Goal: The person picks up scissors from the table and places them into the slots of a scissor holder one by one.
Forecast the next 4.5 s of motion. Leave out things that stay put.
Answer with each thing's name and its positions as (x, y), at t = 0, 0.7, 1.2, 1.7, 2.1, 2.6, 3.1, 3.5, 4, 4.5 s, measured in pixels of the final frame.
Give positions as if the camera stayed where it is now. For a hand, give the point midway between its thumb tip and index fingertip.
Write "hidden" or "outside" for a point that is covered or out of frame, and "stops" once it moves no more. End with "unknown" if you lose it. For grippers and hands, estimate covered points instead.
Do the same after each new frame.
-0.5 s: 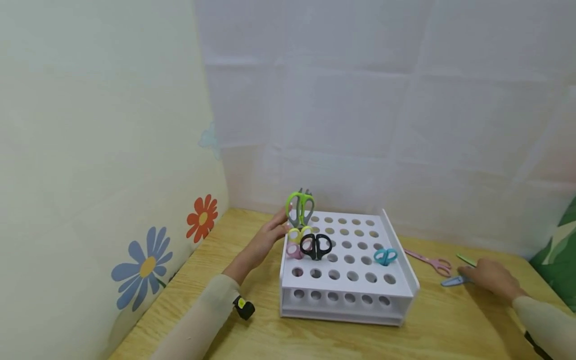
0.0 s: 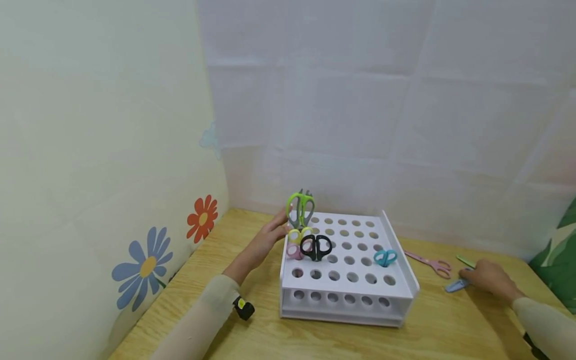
light blue scissors: (461, 283) (465, 285) (456, 268) (450, 257) (444, 246) (425, 227) (402, 216) (387, 225) (366, 236) (359, 235)
right hand: (459, 276) (454, 276) (444, 256) (436, 239) (428, 227) (409, 211) (395, 202) (378, 209) (356, 221) (348, 219)

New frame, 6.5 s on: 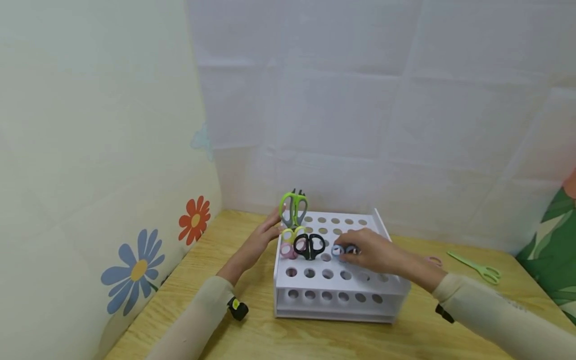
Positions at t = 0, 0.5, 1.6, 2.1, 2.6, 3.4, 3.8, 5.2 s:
right hand: (328, 255) (332, 250) (402, 229) (426, 239) (456, 256) (479, 266) (478, 270) (468, 263)

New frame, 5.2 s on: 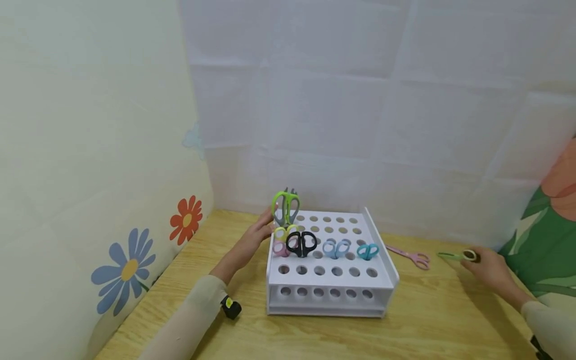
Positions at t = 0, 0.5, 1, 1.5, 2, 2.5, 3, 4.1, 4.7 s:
light green scissors: (461, 257) (456, 253) (454, 247) (447, 237) (429, 227) (407, 212) (388, 212) (362, 235) (362, 238)
right hand: (453, 259) (446, 252) (445, 246) (439, 234) (422, 222) (402, 208) (383, 202) (352, 228) (350, 234)

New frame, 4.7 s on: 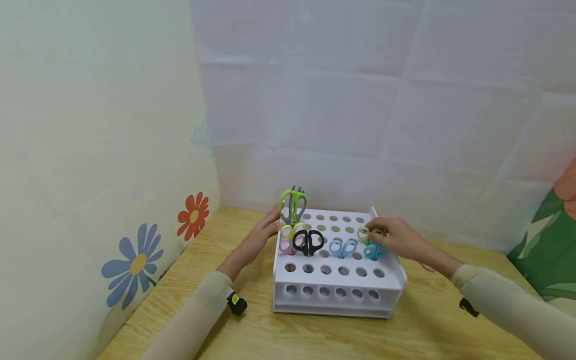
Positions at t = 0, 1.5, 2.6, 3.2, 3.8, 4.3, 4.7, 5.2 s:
pink scissors: (428, 268) (428, 268) (418, 258) (419, 262) (415, 262) (415, 262) (419, 257) (421, 252)
right hand: (356, 233) (404, 242) (417, 260) (416, 263) (411, 264) (409, 262) (414, 253) (413, 246)

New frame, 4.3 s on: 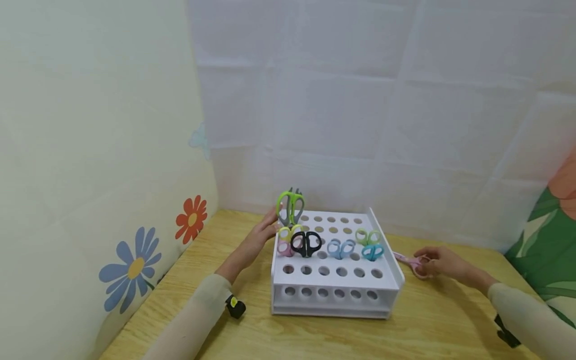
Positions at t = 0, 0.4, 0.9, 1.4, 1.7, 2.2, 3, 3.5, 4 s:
pink scissors: (411, 262) (413, 256) (415, 251) (415, 250) (416, 248) (412, 238) (386, 204) (356, 217) hidden
right hand: (407, 263) (412, 254) (411, 246) (410, 244) (410, 241) (405, 227) (384, 195) (355, 204) unknown

